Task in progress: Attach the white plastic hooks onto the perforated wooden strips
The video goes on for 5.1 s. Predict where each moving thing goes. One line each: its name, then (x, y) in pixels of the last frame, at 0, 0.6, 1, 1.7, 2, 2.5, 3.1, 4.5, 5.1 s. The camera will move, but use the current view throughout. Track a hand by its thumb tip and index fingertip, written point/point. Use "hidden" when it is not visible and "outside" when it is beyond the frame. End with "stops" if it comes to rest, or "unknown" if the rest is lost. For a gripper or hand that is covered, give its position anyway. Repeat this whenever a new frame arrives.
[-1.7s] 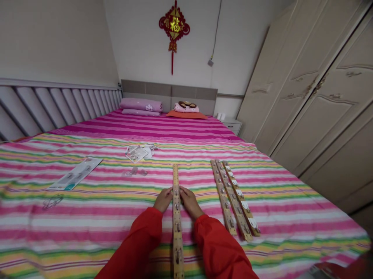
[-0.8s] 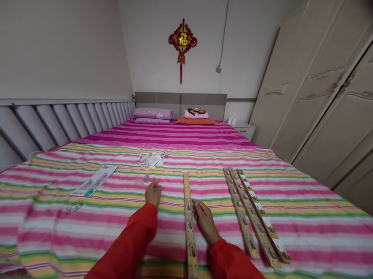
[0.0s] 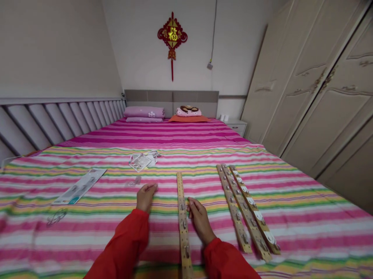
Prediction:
clear plastic hook: (153, 186) (176, 200) (179, 206) (179, 203) (179, 201) (174, 198) (180, 191) stops
left hand: (157, 184)/(156, 184) (173, 201)/(170, 198) (179, 208)/(176, 204) (183, 211)/(181, 207) (178, 208)/(176, 206) (175, 202)/(173, 203) (180, 191)/(177, 190) stops
right hand: (190, 201)/(187, 199) (180, 206)/(181, 203) (183, 204)/(182, 206) (186, 205)/(187, 207) (182, 208)/(182, 208) (186, 201)/(185, 197) (184, 192)/(186, 195) (184, 193)/(186, 197) (183, 194)/(185, 191)

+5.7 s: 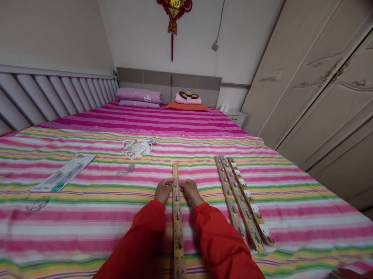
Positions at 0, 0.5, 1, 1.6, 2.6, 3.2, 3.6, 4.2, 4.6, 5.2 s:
clear plastic hook: (131, 168) (131, 168) (131, 168) (131, 168) hidden (166, 187) (178, 197) (178, 201) (176, 184) (177, 175)
left hand: (175, 184)/(175, 180) (177, 184)/(176, 178) (175, 184)/(173, 177) (177, 188)/(178, 190) unknown

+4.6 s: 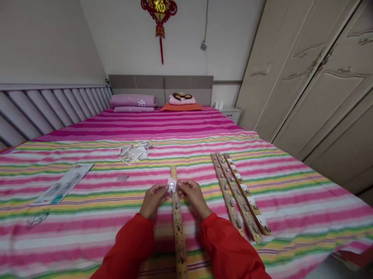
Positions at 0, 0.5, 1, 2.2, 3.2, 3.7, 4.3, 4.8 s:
clear plastic hook: (172, 185) (174, 175) stops
clear plastic hook: (122, 177) (122, 177) (122, 177) (122, 177) (122, 177) (122, 177) (138, 173) (164, 181)
left hand: (171, 186)/(168, 187) (173, 175)/(172, 176) (173, 176)/(171, 177) (174, 180)/(173, 175) (170, 178)/(169, 174) (133, 175)/(127, 174) (140, 177)/(139, 171) (168, 186)/(167, 174)
right hand: (178, 183)/(178, 184) (177, 175)/(178, 176) (177, 177)/(177, 177) (177, 179)/(173, 176) unknown

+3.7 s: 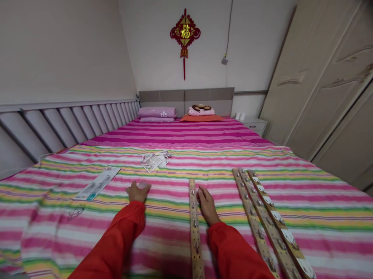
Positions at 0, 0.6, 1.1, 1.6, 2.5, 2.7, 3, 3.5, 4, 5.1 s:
clear plastic hook: (142, 185) (158, 181) (184, 193) (197, 191) (196, 185) (195, 179) (194, 177) (193, 180) (193, 182) (192, 184)
left hand: (153, 182)/(148, 180) (160, 185)/(159, 179) (187, 199)/(186, 185) (199, 196)/(196, 183) (196, 183)/(194, 183) (194, 180)/(191, 179) (193, 178)/(191, 178) (192, 180)/(190, 179) (191, 182)/(189, 179) (194, 184)/(194, 180)
right hand: (199, 190)/(198, 185) (200, 188)/(198, 186) (201, 188)/(199, 189) (204, 189)/(201, 188) (199, 186)/(199, 184) (197, 182)/(198, 179) (196, 181)/(196, 177) (195, 183)/(195, 178) (195, 183)/(194, 179) (194, 182)/(189, 187)

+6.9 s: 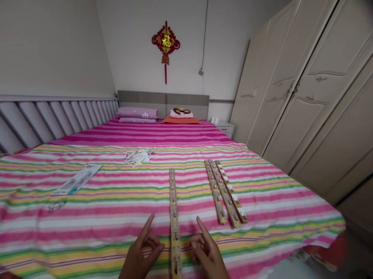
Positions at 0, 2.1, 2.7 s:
perforated wooden strip: (174, 216) (167, 200) (157, 184)
clear plastic hook: (173, 188) (163, 175) (153, 164)
clear plastic hook: (173, 179) (162, 168) (153, 158)
clear plastic hook: (172, 172) (162, 161) (153, 152)
left hand: (161, 240)/(152, 214) (168, 225)/(167, 215) unknown
right hand: (195, 240)/(196, 218) (174, 217)/(166, 214) (155, 187)/(153, 184)

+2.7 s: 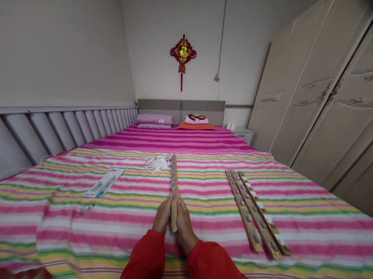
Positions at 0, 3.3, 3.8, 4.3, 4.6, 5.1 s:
perforated wooden strip: (174, 191) (163, 182) (183, 205) (177, 211) (174, 214) (188, 209)

